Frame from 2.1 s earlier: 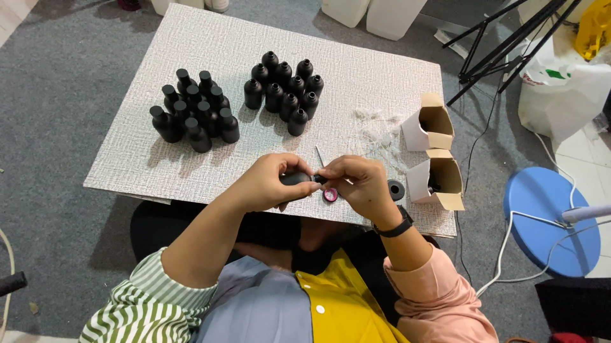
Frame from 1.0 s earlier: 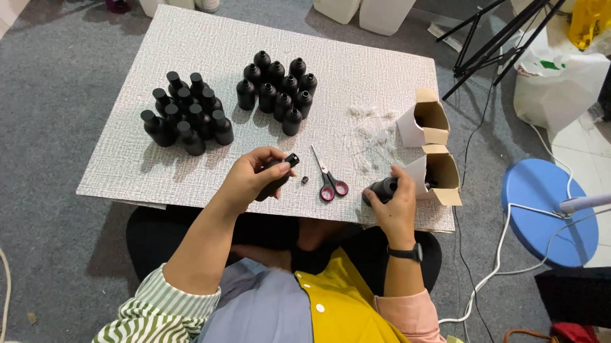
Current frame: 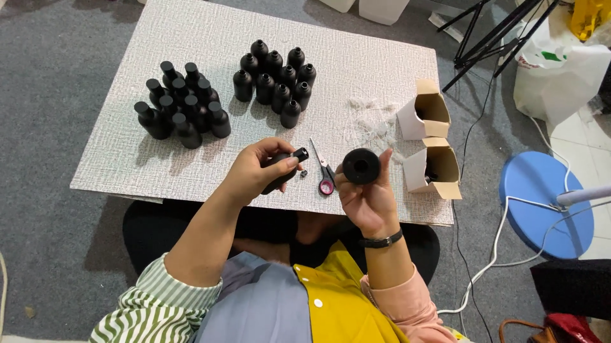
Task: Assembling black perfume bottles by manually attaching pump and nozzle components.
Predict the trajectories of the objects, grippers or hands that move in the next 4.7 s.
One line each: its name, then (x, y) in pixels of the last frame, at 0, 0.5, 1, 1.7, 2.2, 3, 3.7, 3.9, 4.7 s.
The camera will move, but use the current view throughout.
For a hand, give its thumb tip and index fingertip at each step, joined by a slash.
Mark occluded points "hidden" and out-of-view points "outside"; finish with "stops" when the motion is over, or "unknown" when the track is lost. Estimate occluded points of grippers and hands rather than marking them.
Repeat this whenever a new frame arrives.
matte black perfume bottle: (281, 171) (286, 169) (282, 178) (276, 153) (291, 165) (294, 171) (293, 175) (293, 175) (283, 173)
black cylindrical pressing tool: (361, 167) (355, 165) (342, 177) (318, 194) (321, 200) (320, 210) (317, 217) (318, 219) (321, 204)
left hand: (294, 161)/(294, 156) (310, 174)/(307, 162) (298, 171)/(295, 152) (234, 79)/(249, 111) (307, 107)/(299, 149) (318, 127)/(293, 150) (317, 139)/(293, 159) (318, 141)/(292, 160) (310, 150)/(297, 171)
right hand: (393, 152)/(363, 157) (370, 165)/(379, 143) (342, 195)/(363, 159) (314, 205)/(312, 178) (324, 210)/(319, 184) (332, 219)/(314, 199) (339, 214)/(301, 216) (337, 214)/(297, 206) (351, 186)/(308, 207)

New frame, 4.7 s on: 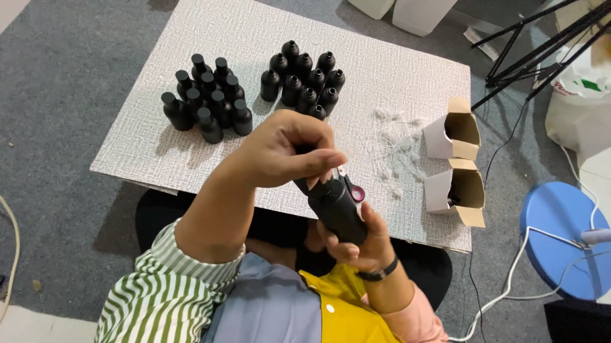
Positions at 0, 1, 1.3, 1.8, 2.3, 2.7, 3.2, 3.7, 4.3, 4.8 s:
matte black perfume bottle: (309, 177) (316, 196) (315, 197) (317, 195) (317, 196) (312, 185) (317, 147) (339, 147) (340, 161) (340, 161)
black cylindrical pressing tool: (338, 212) (381, 205) (381, 205) (376, 206) (378, 206) (386, 203) (349, 197) (344, 201) (338, 215) (338, 221)
left hand: (340, 156)/(323, 177) (330, 221)/(321, 185) (329, 221)/(321, 186) (325, 218)/(322, 183) (329, 220)/(324, 182) (315, 205)/(323, 173) (320, 125)/(323, 109) (347, 119)/(345, 115) (357, 109)/(357, 127) (365, 107)/(357, 135)
right hand: (370, 196)/(324, 213) (380, 204)/(378, 186) (381, 202)/(379, 189) (382, 191)/(379, 196) (385, 181)/(374, 196) (389, 221)/(387, 189) (364, 208)/(350, 179) (329, 218)/(343, 182) (333, 227)/(338, 193) (353, 222)/(326, 199)

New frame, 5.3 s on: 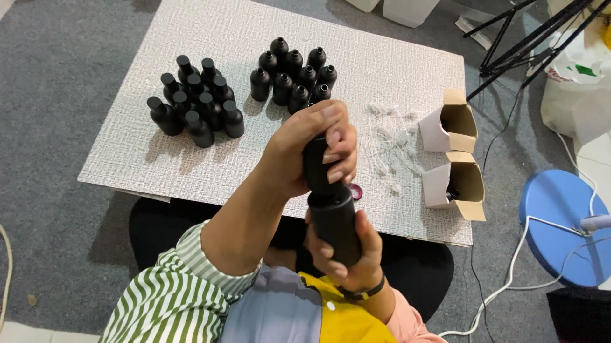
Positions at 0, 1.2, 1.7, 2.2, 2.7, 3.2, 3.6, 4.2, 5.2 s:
matte black perfume bottle: (322, 166) (312, 174) (309, 180) (305, 193) (289, 205) (281, 229) (285, 229) (299, 219) (300, 207)
black cylindrical pressing tool: (335, 226) (327, 218) (326, 231) (326, 241) (342, 231) (349, 246) (350, 248) (359, 235) (360, 218)
left hand: (331, 114)/(324, 139) (334, 111)/(320, 136) (333, 118)/(320, 140) (314, 131)/(314, 157) (284, 168)/(286, 191) (286, 245)/(290, 214) (300, 247)/(290, 224) (316, 238)/(302, 210) (316, 228)/(306, 194)
right hand: (363, 211)/(309, 216) (323, 228)/(337, 200) (351, 222)/(305, 214) (355, 222)/(295, 220) (350, 248)/(335, 206) (334, 269)/(331, 212) (336, 270)/(336, 218) (344, 252)/(346, 207) (377, 200)/(365, 200)

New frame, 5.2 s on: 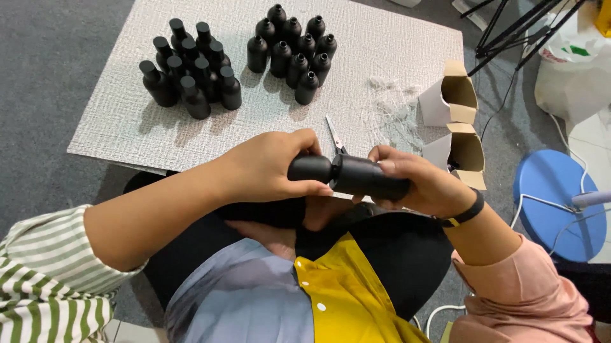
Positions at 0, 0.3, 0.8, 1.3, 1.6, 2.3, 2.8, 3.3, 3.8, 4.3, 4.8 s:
matte black perfume bottle: (307, 169) (300, 172) (329, 168) (317, 164) (322, 167) (290, 169) (267, 172) (268, 177) (252, 169) (249, 166) (275, 163)
black cylindrical pressing tool: (369, 178) (370, 160) (390, 134) (374, 127) (379, 135) (390, 159) (387, 162) (393, 163) stops
small black spray nozzle: (316, 154) (316, 154) (316, 154) (316, 154) (316, 154) (316, 154) (316, 154) (316, 154) (316, 154) (314, 152) (320, 135)
left hand: (324, 189)/(313, 157) (306, 182)/(309, 164) (335, 177)/(334, 158) (326, 177)/(320, 146) (335, 184)/(326, 154) (296, 171)/(289, 150) (261, 158)/(274, 149) (256, 150)/(277, 140) (246, 155)/(260, 133) (237, 145)/(257, 130) (266, 144)/(289, 129)
right hand: (387, 160)/(372, 166) (388, 169)/(377, 139) (413, 113)/(398, 101) (388, 129)/(374, 103) (388, 124)/(377, 114) (373, 166)/(401, 150) (372, 171)/(418, 147) (298, 153)/(286, 124) (296, 134)/(303, 114) (307, 161)/(306, 148) (308, 143)/(308, 133)

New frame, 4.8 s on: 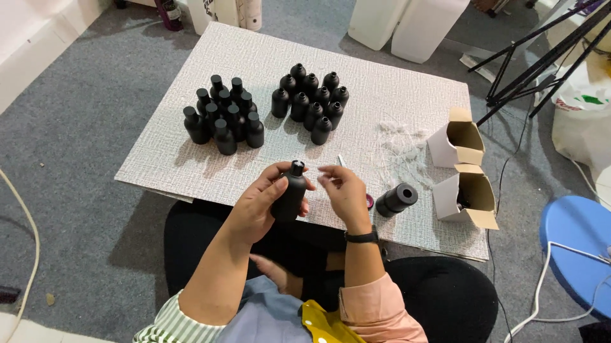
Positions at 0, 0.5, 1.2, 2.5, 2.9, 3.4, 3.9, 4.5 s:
matte black perfume bottle: (289, 194) (298, 188) (305, 192) (318, 201) (318, 203) (317, 202) (312, 202) (305, 206)
small black spray nozzle: (330, 173) (336, 146) (338, 151) (346, 168) (346, 168) (343, 169) (338, 171) (331, 178)
left hand: (282, 179)/(302, 167) (289, 173)/(309, 160) (304, 178)/(318, 166) (318, 184)/(332, 180) (318, 181)/(334, 183) (315, 178)/(332, 182) (313, 179)/(328, 184) (307, 181)/(323, 189)
right hand: (320, 181)/(320, 171) (346, 146)/(340, 137) (342, 151)/(339, 139) (355, 168)/(351, 159) (354, 168)/(351, 160) (350, 168)/(349, 161) (341, 171)/(344, 167) (333, 174)/(338, 175)

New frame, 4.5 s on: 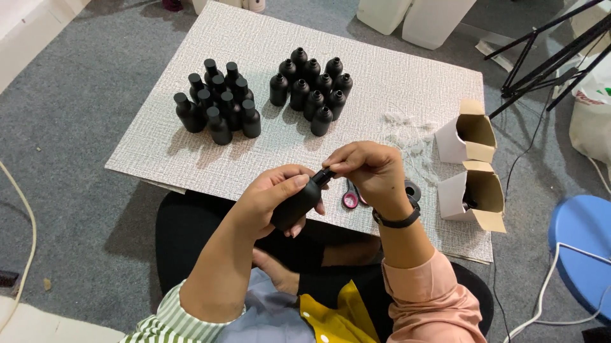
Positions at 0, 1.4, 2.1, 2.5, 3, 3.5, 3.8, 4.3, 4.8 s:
matte black perfume bottle: (297, 203) (299, 204) (301, 205) (295, 200) (300, 206) (302, 203) (301, 204) (301, 205) (309, 199)
left hand: (300, 177)/(317, 185) (304, 176)/(319, 187) (306, 182)/(322, 187) (293, 171)/(321, 181) (299, 175)/(325, 186) (302, 176)/(321, 182) (307, 181)/(319, 182) (310, 184)/(318, 184) (318, 182)/(325, 178)
right hand: (330, 168)/(335, 170) (332, 167)/(332, 170) (331, 177)/(332, 168) (339, 164)/(327, 154) (350, 164)/(330, 156) (338, 167)/(330, 164) (330, 172)/(331, 171) (329, 174)/(334, 176) (337, 169)/(338, 168)

